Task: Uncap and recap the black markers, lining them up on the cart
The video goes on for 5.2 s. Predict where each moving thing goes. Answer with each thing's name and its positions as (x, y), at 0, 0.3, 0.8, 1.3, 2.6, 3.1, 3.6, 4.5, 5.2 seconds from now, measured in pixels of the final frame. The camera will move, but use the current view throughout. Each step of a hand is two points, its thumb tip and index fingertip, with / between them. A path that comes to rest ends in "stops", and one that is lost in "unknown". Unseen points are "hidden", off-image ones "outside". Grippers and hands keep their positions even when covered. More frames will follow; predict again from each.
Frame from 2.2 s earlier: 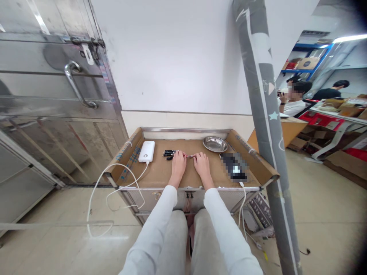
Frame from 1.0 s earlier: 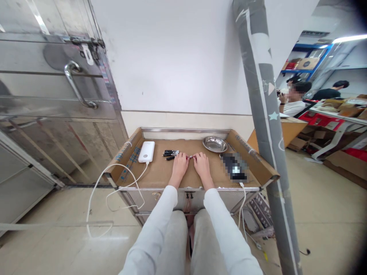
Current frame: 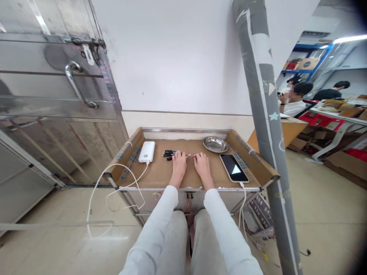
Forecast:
right hand: (196, 158)/(195, 159) (195, 158)/(194, 158) (195, 158)/(194, 158) (195, 158)/(194, 158) (194, 157)/(188, 154) (194, 158)/(189, 153) (191, 159)/(188, 157) (195, 156)/(192, 156) (196, 155)/(191, 153)

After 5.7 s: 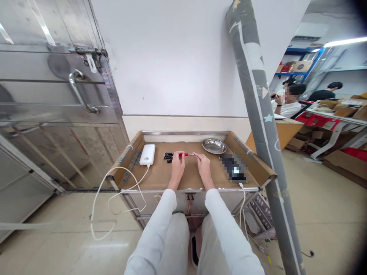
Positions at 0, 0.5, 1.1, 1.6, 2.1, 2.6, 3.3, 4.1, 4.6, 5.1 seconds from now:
red marker: (188, 154) (190, 156) (179, 159) (170, 160) (171, 160) (171, 160) (169, 161) (189, 157) stops
left hand: (183, 154)/(184, 154) (189, 159)/(191, 156) (175, 163)/(175, 161) (174, 162)/(175, 160) (187, 163)/(190, 164) (187, 163)/(190, 164) (174, 164)/(175, 159) (190, 156)/(189, 155) (181, 152)/(183, 151) (186, 157)/(189, 157)

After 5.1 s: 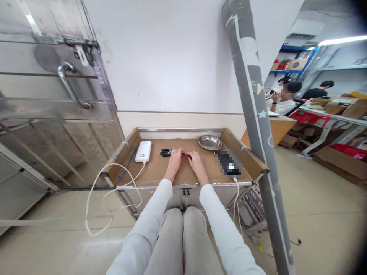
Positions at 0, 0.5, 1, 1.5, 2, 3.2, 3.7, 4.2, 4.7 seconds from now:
black marker: (166, 155) (166, 155) (166, 155) (166, 155) (166, 155) (185, 153) (183, 152) (184, 152) (181, 150)
left hand: (182, 154)/(185, 153) (185, 157)/(184, 156) (183, 157)/(181, 156) (180, 156)/(181, 153) (170, 155)/(172, 153) (183, 152)/(182, 149) (175, 150)/(176, 148) (176, 150)/(178, 149) (172, 150)/(173, 149)

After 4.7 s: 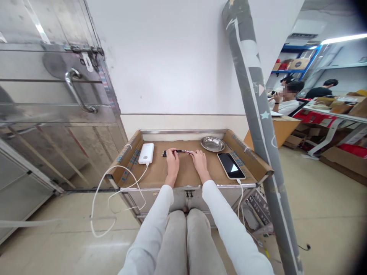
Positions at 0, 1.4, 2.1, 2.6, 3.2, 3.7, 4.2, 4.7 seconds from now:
black marker: (165, 155) (165, 155) (165, 155) (165, 155) (169, 155) (188, 156) stops
left hand: (175, 152)/(176, 151) (183, 157)/(186, 155) (184, 157)/(185, 158) (178, 155)/(179, 155) (173, 156)/(173, 155) (189, 157)/(189, 155) (188, 154)/(185, 151) (183, 151)/(181, 150)

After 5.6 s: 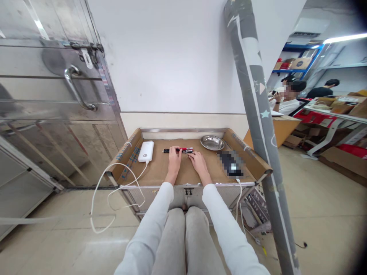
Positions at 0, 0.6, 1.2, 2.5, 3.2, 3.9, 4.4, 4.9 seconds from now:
left hand: (181, 150)/(180, 149) (180, 150)/(179, 150) (181, 151)/(180, 151) (182, 153)/(182, 153) (182, 154)/(182, 154) (182, 154)/(182, 155) (183, 156)/(184, 156) (186, 157)/(188, 155)

